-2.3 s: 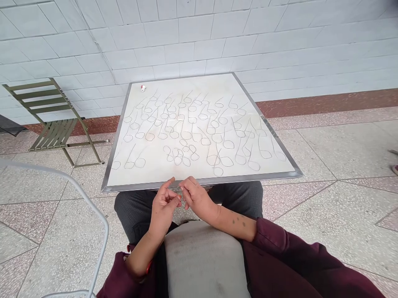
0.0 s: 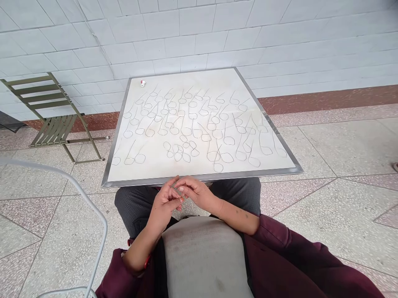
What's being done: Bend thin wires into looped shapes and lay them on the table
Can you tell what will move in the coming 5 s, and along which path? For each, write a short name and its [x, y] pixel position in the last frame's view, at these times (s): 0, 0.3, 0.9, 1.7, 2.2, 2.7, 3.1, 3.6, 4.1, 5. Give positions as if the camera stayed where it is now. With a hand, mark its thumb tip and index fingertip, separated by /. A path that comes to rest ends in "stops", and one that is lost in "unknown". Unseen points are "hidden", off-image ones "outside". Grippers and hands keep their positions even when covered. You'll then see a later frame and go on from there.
thin looped wire: [179, 194] [173, 192] [172, 190] [175, 191] [175, 190] [176, 190] [177, 186] [163, 158] [161, 150] [157, 153]
left hand: [183, 198]/[180, 178] [174, 188]/[167, 175] [171, 187]/[162, 175] [175, 187]/[167, 174] [172, 188]/[169, 175] [175, 187]/[169, 175] [170, 182]/[165, 170] [160, 166]/[156, 152] [152, 154]/[150, 142] [149, 147]/[146, 138]
right hand: [181, 187]/[178, 189] [173, 206]/[174, 190] [173, 197]/[171, 189] [176, 198]/[173, 190] [176, 196]/[174, 186] [175, 197]/[176, 182] [183, 191]/[184, 177] [195, 186]/[191, 181] [196, 186]/[192, 184] [196, 186]/[192, 184]

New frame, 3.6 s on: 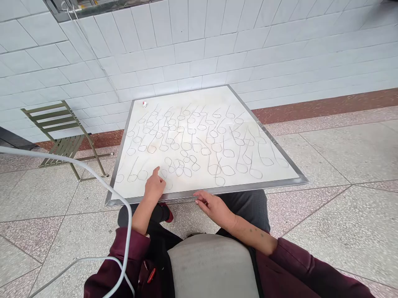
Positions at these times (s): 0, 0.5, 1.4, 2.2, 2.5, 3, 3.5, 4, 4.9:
thin looped wire: [165, 174] [163, 166] [159, 169] stops
thin looped wire: [143, 174] [143, 174] [143, 174] [143, 174] [143, 177] [141, 182] [145, 192] [166, 208] [170, 213]
left hand: [162, 182]/[159, 168] [155, 170]/[153, 158] [151, 164]/[149, 155] [142, 183]/[139, 171] [144, 185]/[143, 174] [143, 194]/[139, 183] [145, 210]/[141, 200] [160, 212]/[146, 196] [167, 205]/[161, 193]
right hand: [197, 201]/[194, 196] [199, 202]/[195, 199] [199, 202]/[195, 200] [225, 228]/[223, 229] [223, 226]/[220, 225] [222, 225]/[219, 225] [179, 208]/[173, 207] [175, 202]/[168, 194] [177, 206]/[166, 200]

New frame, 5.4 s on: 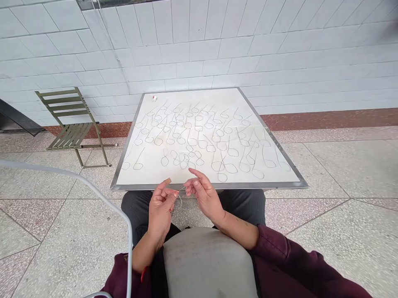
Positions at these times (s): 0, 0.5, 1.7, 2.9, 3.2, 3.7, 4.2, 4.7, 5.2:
thin looped wire: [179, 196] [181, 199] [181, 199] [184, 198] [181, 195] [182, 194] [183, 196] [177, 191] [176, 186]
left hand: [176, 191]/[170, 181] [180, 193]/[173, 183] [182, 199]/[176, 184] [188, 201]/[185, 190] [183, 197]/[179, 183] [183, 197]/[178, 183] [184, 198]/[180, 185] [177, 193]/[169, 181] [176, 190]/[169, 179]
right hand: [195, 181]/[189, 171] [193, 184]/[186, 187] [193, 195]/[184, 196] [184, 197]/[181, 199] [182, 196]/[179, 189] [187, 188]/[182, 183] [185, 189]/[181, 191] [182, 196]/[182, 197] [182, 194]/[180, 197]

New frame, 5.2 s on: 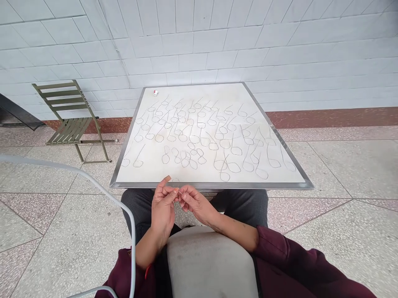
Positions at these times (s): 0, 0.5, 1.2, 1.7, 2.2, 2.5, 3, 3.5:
right hand: [183, 194]/[181, 196] [185, 192]/[177, 206] [185, 191]/[178, 203] [181, 196]/[183, 199] [182, 195]/[184, 199] [183, 196]/[184, 199] [184, 192]/[183, 195] [180, 183]/[181, 186]

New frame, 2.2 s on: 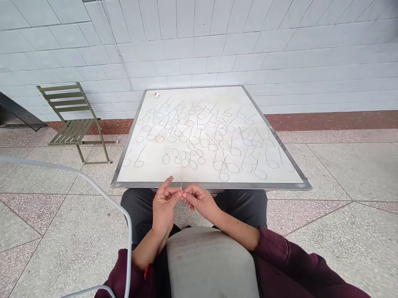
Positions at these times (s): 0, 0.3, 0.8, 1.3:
right hand: [183, 194]/[185, 198] [183, 195]/[185, 198] [184, 191]/[184, 195] [181, 183]/[181, 185]

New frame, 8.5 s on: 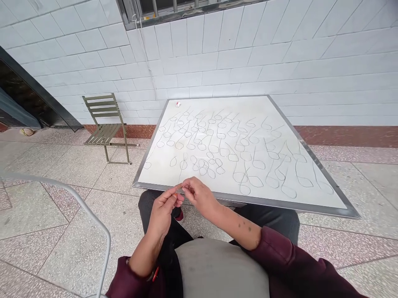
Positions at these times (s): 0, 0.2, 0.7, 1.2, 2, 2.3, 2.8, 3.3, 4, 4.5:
thin looped wire: [180, 190] [183, 190] [183, 194] [181, 194] [184, 193] [185, 193] [189, 192] [190, 196] [188, 198] [184, 196]
left hand: [177, 194]/[181, 187] [180, 196]/[184, 189] [183, 195]/[186, 189] [176, 194]/[178, 186] [182, 196]/[184, 188] [185, 195]/[188, 189] [187, 196]/[192, 194] [189, 200]/[195, 200] [187, 200]/[174, 180] [184, 199]/[176, 182]
right hand: [186, 188]/[182, 189] [188, 190]/[184, 185] [188, 193]/[182, 185] [186, 194]/[186, 185] [188, 194]/[187, 188] [188, 194]/[187, 188] [193, 186]/[191, 180] [195, 192]/[184, 181] [196, 194]/[183, 182] [193, 202]/[181, 190]

